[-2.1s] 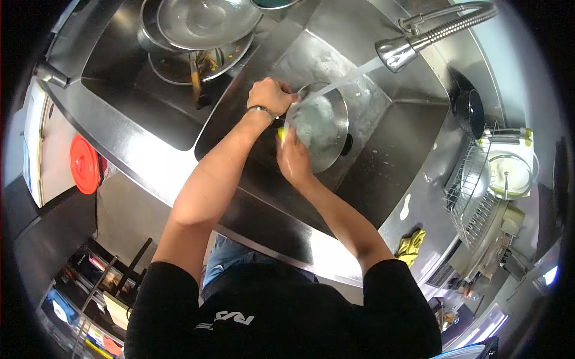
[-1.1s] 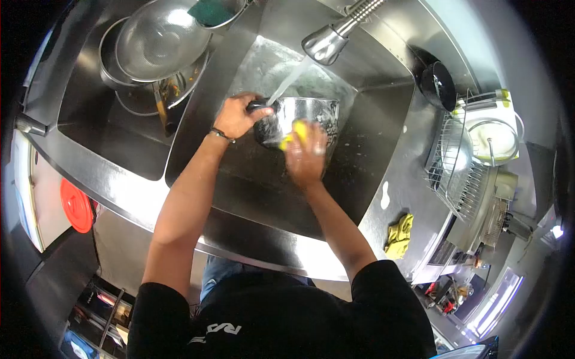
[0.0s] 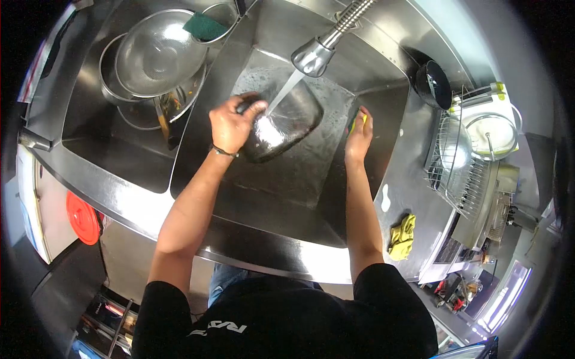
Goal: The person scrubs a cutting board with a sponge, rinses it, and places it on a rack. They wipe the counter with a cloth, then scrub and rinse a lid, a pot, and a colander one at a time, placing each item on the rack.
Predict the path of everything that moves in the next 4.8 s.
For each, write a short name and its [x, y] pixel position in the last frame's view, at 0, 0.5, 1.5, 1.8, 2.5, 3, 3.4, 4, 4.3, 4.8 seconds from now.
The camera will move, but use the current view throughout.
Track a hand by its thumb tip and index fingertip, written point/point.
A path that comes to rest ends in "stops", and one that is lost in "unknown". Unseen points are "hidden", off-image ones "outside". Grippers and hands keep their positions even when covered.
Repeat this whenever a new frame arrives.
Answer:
steel pot with black handles: [282, 121] [278, 105] [280, 119] [279, 119] [276, 136] [269, 144] [272, 147] [258, 139] [275, 136] [276, 131]
yellow and green sponge: [359, 120] [282, 151] [304, 106] [306, 103] [283, 94] [288, 132] [313, 161] [264, 172] [272, 154] [295, 141]
left hand: [268, 102]/[253, 97] [230, 89]/[232, 105] [235, 92]/[235, 103] [240, 94]/[236, 102] [263, 114]/[256, 111] [265, 120]/[257, 110] [249, 107]/[233, 107] [244, 112]/[244, 89] [234, 111]/[246, 101] [240, 112]/[253, 100]
right hand: [361, 112]/[360, 105] [280, 152]/[274, 141] [309, 114]/[307, 98] [307, 111]/[304, 98] [275, 86]/[272, 79] [279, 144]/[286, 122] [315, 143]/[309, 141] [268, 168]/[260, 160] [271, 155]/[273, 141] [295, 146]/[294, 136]

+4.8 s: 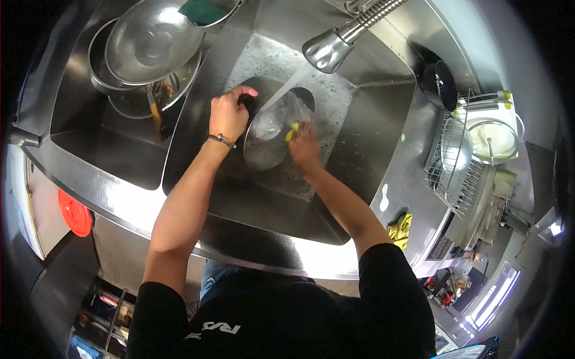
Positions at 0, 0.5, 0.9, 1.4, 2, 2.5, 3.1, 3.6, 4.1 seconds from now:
steel pot with black handles: [276, 124] [276, 130] [275, 126] [278, 127] [280, 135] [277, 135] [270, 127] stops
yellow and green sponge: [293, 132] [279, 135] [268, 138] [275, 121] [284, 103] [294, 106] [315, 113] [279, 118] [306, 107]
left hand: [238, 102]/[252, 91] [225, 101]/[235, 89] [222, 100]/[230, 91] [225, 100]/[233, 92] [229, 103]/[243, 96] [231, 105]/[245, 95] [242, 103]/[250, 95] [252, 109]/[256, 104] [254, 108]/[258, 104]
right hand: [293, 138]/[292, 128] [241, 143]/[239, 131] [263, 137]/[265, 128] [271, 133]/[273, 128] [263, 92]/[261, 92] [285, 112]/[280, 102] [301, 114]/[311, 97] [296, 112]/[290, 98] [304, 107]/[302, 92]

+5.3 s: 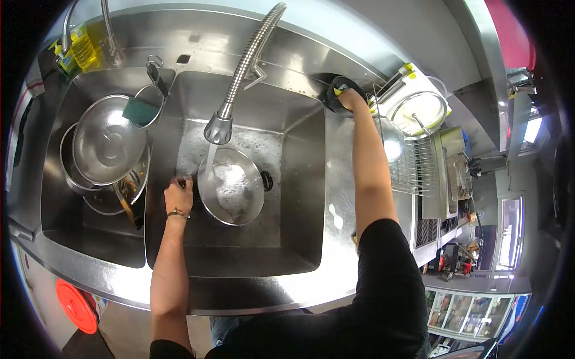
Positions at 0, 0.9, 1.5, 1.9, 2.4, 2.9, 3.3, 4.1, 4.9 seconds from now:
yellow and green sponge: [339, 92] [278, 124] [202, 174] [203, 180] [205, 181] [212, 180] [235, 175] hidden [276, 139]
small black bowl: [345, 94] [274, 126] [216, 156] [214, 162] [215, 162] [222, 161] [243, 155] [345, 92] [341, 96]
left hand: [190, 177]/[182, 178] [205, 199]/[187, 196] [205, 201]/[188, 198] [203, 201]/[189, 196] [202, 200]/[189, 196] [203, 201]/[190, 197] [205, 201]/[189, 195] [205, 202]/[189, 195] [202, 201]/[187, 190]
right hand: [335, 97]/[342, 94] [268, 158]/[265, 137] [217, 193]/[202, 177] [218, 197]/[203, 184] [220, 198]/[205, 185] [226, 197]/[212, 185] [246, 188]/[233, 176] [332, 104]/[338, 93] [271, 135]/[270, 114]

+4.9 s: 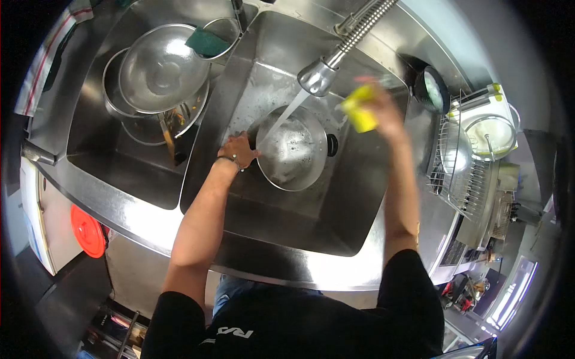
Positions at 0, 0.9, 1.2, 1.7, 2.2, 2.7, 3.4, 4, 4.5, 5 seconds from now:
yellow and green sponge: [360, 109] [286, 163] [297, 117] [297, 131] [298, 144] [291, 156] [280, 173] [289, 148] [297, 127] hidden
left hand: [258, 151]/[243, 136] [271, 152]/[263, 127] [271, 152]/[261, 130] [262, 146]/[250, 125] [262, 144]/[251, 124] [265, 153]/[264, 133] [264, 144]/[257, 131] stops
right hand: [358, 103]/[360, 81] [286, 167]/[289, 159] [284, 109]/[283, 110] [271, 145]/[261, 141] [299, 154]/[298, 144] [266, 147]/[263, 138] [278, 177]/[275, 172] [279, 140]/[279, 134] [290, 123]/[293, 121] [264, 136]/[264, 128]

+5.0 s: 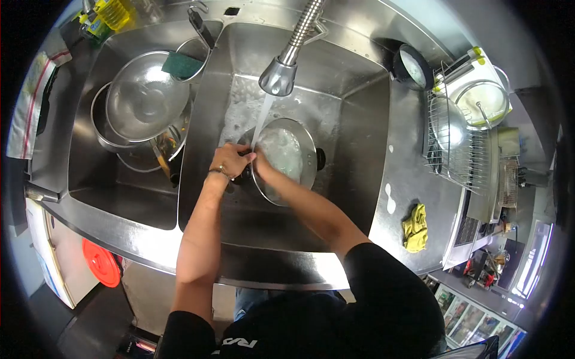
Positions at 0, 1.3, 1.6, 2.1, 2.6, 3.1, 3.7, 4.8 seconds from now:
steel pot with black handles: [284, 162] [270, 161] [262, 154] [289, 153] [325, 134] [281, 140] [277, 146] [307, 168]
left hand: [253, 152]/[245, 144] [322, 191]/[327, 183] [317, 190]/[321, 185] [213, 130]/[213, 128] [265, 121]/[255, 120] [251, 147]/[238, 137] [250, 137]/[236, 129] [205, 170]/[204, 170]
right hand: [253, 146]/[253, 138] [281, 148]/[268, 150] [280, 135]/[260, 135] [380, 135]/[371, 125] [412, 114]/[407, 108] [258, 142]/[264, 125] [237, 181]/[231, 172] [389, 100]/[381, 104]

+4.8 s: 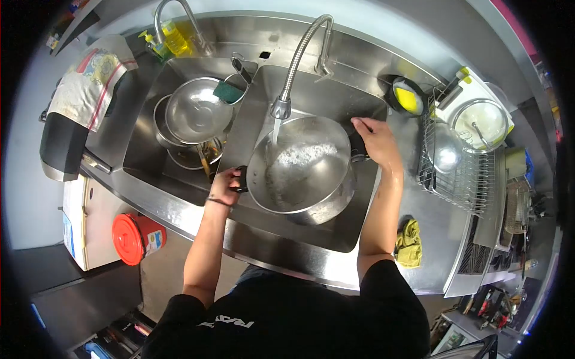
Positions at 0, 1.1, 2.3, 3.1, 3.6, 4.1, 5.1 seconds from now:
steel pot with black handles: [301, 169] [287, 153] [292, 156] [288, 163] [327, 160] [310, 157] [296, 176]
left hand: [236, 166]/[235, 166] [312, 167]/[314, 160] [239, 140]/[240, 131] [236, 144]/[239, 141] [281, 156]/[292, 159] [282, 128]/[294, 128] [236, 157]/[240, 150]
right hand: [355, 121]/[355, 125] [301, 155]/[292, 160] [338, 155]/[342, 146] [332, 151]/[323, 153] [406, 151]/[397, 155] [396, 174]/[382, 188] [361, 184]/[355, 191]

